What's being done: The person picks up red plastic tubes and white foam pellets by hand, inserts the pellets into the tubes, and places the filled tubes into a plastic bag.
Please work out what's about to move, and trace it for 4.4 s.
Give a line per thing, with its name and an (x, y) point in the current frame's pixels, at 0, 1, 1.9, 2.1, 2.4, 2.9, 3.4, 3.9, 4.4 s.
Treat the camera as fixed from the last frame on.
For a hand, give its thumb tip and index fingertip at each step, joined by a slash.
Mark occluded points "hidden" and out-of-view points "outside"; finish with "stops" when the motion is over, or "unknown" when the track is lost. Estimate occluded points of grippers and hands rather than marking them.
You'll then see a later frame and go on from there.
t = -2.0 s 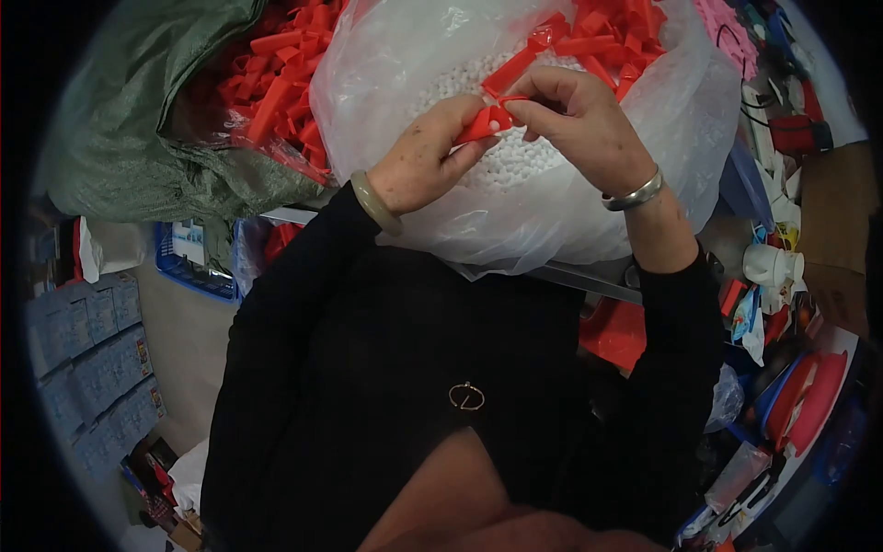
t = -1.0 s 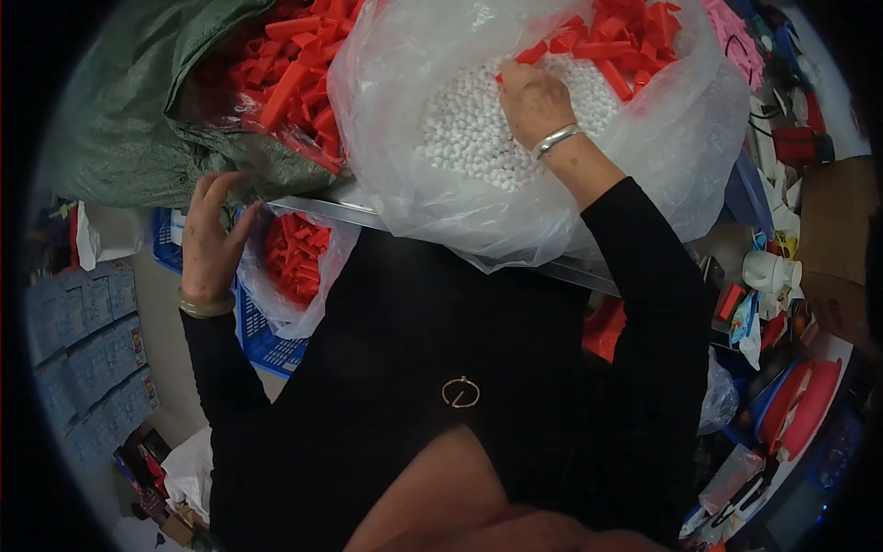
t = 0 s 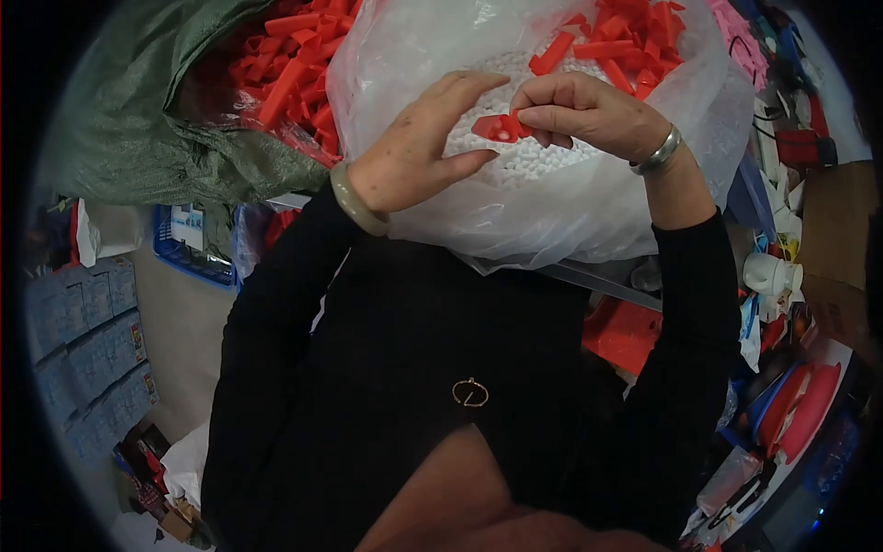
red plastic tube: (499, 128) (255, 221) hidden hidden hidden hidden hidden hidden hidden
red plastic tube: (552, 52) (537, 63) (472, 128) (498, 115) (527, 120) (483, 141) (511, 115) (347, 128) hidden
left hand: (493, 146)/(507, 96) (249, 220)/(240, 188) (314, 126)/(315, 108) (434, 137)/(440, 99) (501, 144)/(524, 91) (451, 132)/(482, 82) (513, 140)/(512, 121) (351, 156)/(345, 127) (266, 196)/(258, 163)
right hand: (517, 115)/(515, 131) (528, 72)/(535, 60) (477, 115)/(475, 124) (513, 93)/(502, 103) (542, 105)/(536, 109) (490, 128)/(489, 134) (535, 113)/(536, 97) (499, 117)/(496, 78) (623, 46)/(621, 36)

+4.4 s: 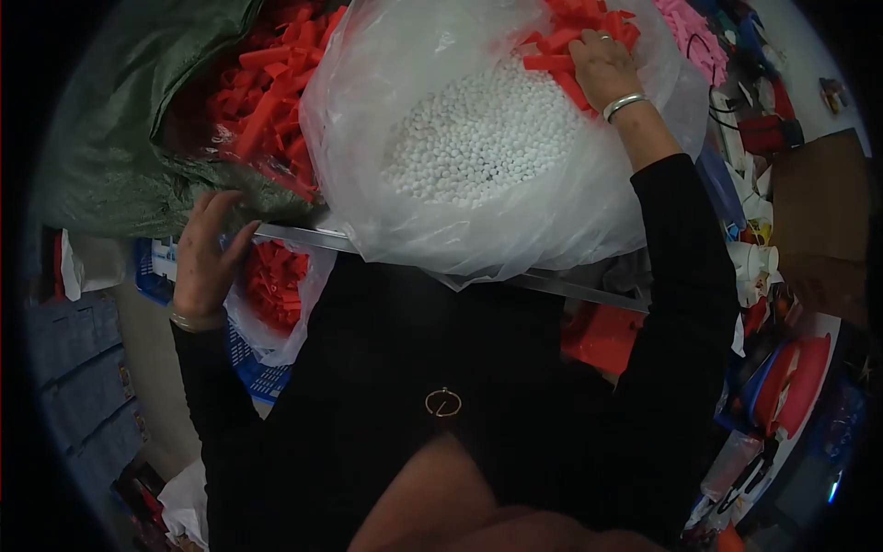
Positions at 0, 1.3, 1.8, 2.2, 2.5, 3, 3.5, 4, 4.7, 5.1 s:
red plastic tube: hidden (438, 177) (476, 144) (459, 118) (447, 129) (452, 143) (460, 142) (391, 163) hidden hidden
red plastic tube: (548, 62) (548, 62) (548, 62) (548, 62) (548, 62) (548, 62) (548, 62) (548, 62) (501, 100) (447, 105)
left hand: (247, 227)/(238, 195) (337, 145)/(336, 131) (472, 175)/(476, 128) (467, 146)/(458, 132) (449, 147)/(447, 124) (469, 157)/(469, 135) (467, 161)/(470, 144) (403, 177)/(398, 148) (254, 217)/(245, 199) (285, 206)/(281, 195)
right hand: (579, 58)/(576, 50) (440, 171)/(436, 174) (490, 130)/(478, 127) (486, 118)/(483, 118) (470, 187)/(467, 177) (463, 118)/(461, 111) (482, 128)/(475, 126) (412, 197)/(398, 133) (512, 104)/(509, 99) (450, 101)/(452, 97)

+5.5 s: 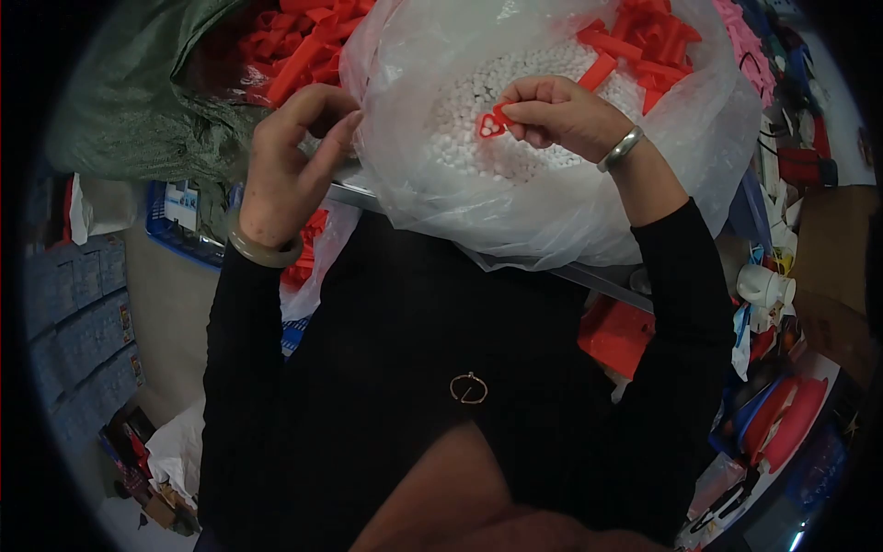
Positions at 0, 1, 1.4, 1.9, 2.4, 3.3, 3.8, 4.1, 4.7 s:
red plastic tube: (493, 123) (417, 115) (253, 241) hidden hidden hidden hidden hidden hidden
red plastic tube: (596, 75) (596, 75) (596, 75) (562, 79) (548, 111) (655, 143) (624, 120) (601, 105) (545, 74)
clear plastic bag of white foam pellets: (531, 145) (531, 145) (531, 145) (531, 145) (528, 130) (598, 123) (557, 104) stops
left hand: (358, 121)/(356, 111) (408, 132)/(408, 106) (239, 226)/(233, 201) (278, 160)/(278, 135) (397, 192)/(384, 177) (489, 68)/(494, 70) (406, 118)/(375, 67) (433, 71)/(442, 43) (489, 81)/(508, 40)
right hand: (504, 112)/(502, 124) (463, 152)/(457, 88) (600, 50)/(614, 63) (555, 85)/(553, 68) (550, 104)/(572, 100) (652, 130)/(645, 135) (612, 149)/(606, 143) (531, 93)/(536, 103) (552, 82)/(563, 110)

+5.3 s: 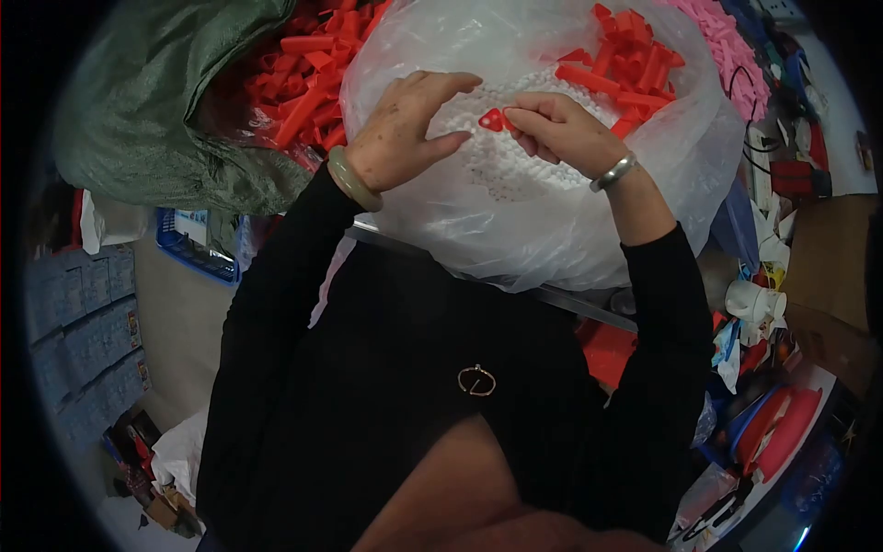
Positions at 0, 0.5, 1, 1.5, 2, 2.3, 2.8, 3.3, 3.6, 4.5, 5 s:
red plastic tube: (493, 120) (496, 127) (343, 155) hidden hidden hidden hidden hidden hidden hidden hidden
red plastic tube: (586, 79) (586, 79) (586, 79) (555, 62) (504, 87) (466, 110) (513, 128) (462, 107) (262, 198) hidden hidden
red plastic tube: (575, 57) (575, 57) (575, 57) (575, 57) (575, 57) (575, 57) (575, 57) (575, 57) (575, 57) (556, 52) (547, 51)
clear plastic bag of white foam pellets: (533, 152) (533, 152) (533, 152) (533, 152) (533, 152) (533, 152) (533, 152) (533, 152) (533, 152) (533, 152) (544, 127)
left hand: (466, 135)/(478, 87) (501, 151)/(497, 135) (353, 177)/(347, 155) (267, 210)/(259, 189) (342, 157)/(344, 135) (395, 136)/(401, 112) (515, 151)/(512, 131) (462, 128)/(456, 110) (263, 214)/(259, 187) (371, 113)/(368, 86) (492, 28)/outside
right hand: (507, 117)/(510, 140) (518, 154)/(519, 107) (515, 105)/(515, 72) (563, 76)/(562, 69) (498, 117)/(496, 121) (479, 99)/(472, 107) (538, 118)/(541, 109) (491, 135)/(489, 88) (591, 66)/(586, 57) (581, 61)/(574, 52) (571, 49)/(564, 36)

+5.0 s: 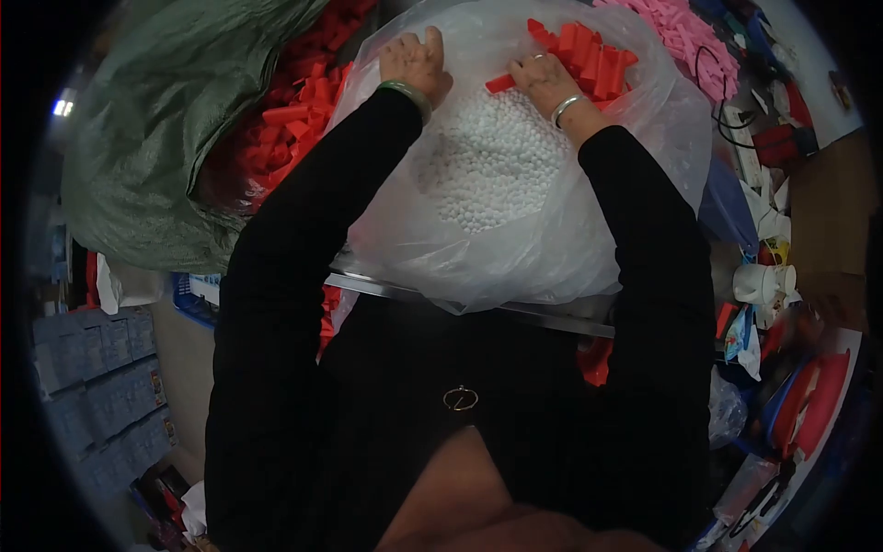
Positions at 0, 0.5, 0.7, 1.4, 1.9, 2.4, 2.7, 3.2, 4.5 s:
red plastic tube: (501, 83) (502, 79) (522, 138) (432, 158) (449, 171) (423, 160) (314, 196) hidden hidden
red plastic tube: (539, 32) (539, 32) (539, 32) (539, 32) (539, 32) (539, 32) (539, 32) (520, 24) (464, 175)
clear plastic bag of white foam pellets: (508, 159) (502, 161) (491, 173) stops
left hand: (446, 72)/(434, 34) (424, 48)/(417, 34) (426, 56)/(412, 33) (374, 107)/(357, 66) (462, 190)/(461, 161) (443, 171)/(440, 156) (331, 210)/(331, 188) (241, 261)/(237, 248) (463, 205)/(469, 152)
right hand: (526, 75)/(518, 64) (514, 110)/(519, 98) (530, 126)/(535, 126) (438, 143)/(438, 150) (472, 146)/(468, 150) (438, 179)/(430, 133) (487, 72)/(485, 44) (521, 37)/(530, 38) (475, 171)/(480, 179)

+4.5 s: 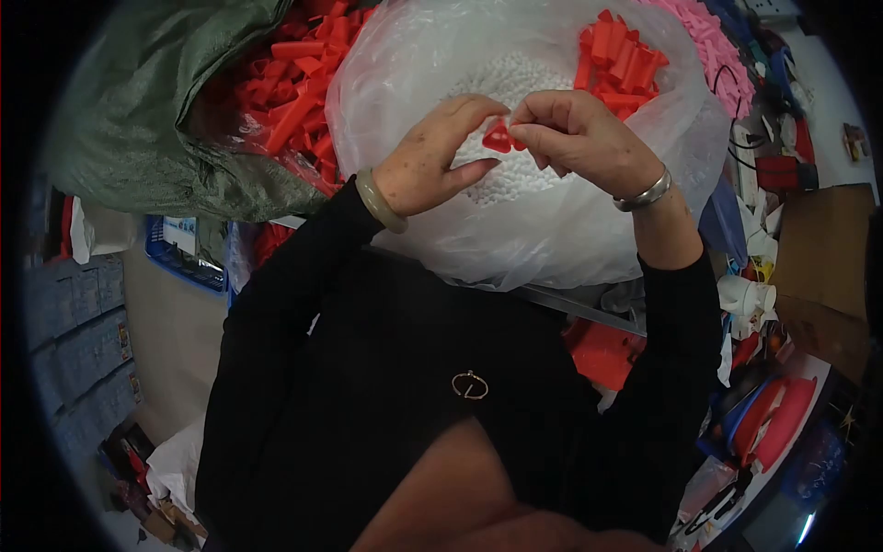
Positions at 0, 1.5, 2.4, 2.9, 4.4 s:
red plastic tube: (501, 137) (358, 123) hidden hidden hidden
red plastic tube: hidden hidden (536, 89) (458, 129) (242, 242)
left hand: (488, 168)/(507, 115) (367, 145)/(363, 122) (318, 156)/(318, 138) (356, 144)/(358, 129) (244, 247)/(239, 227)
right hand: (514, 134)/(515, 145) (504, 103)/(507, 58) (546, 82)/(544, 71) (457, 111)/(454, 108) (619, 9)/(631, 11)

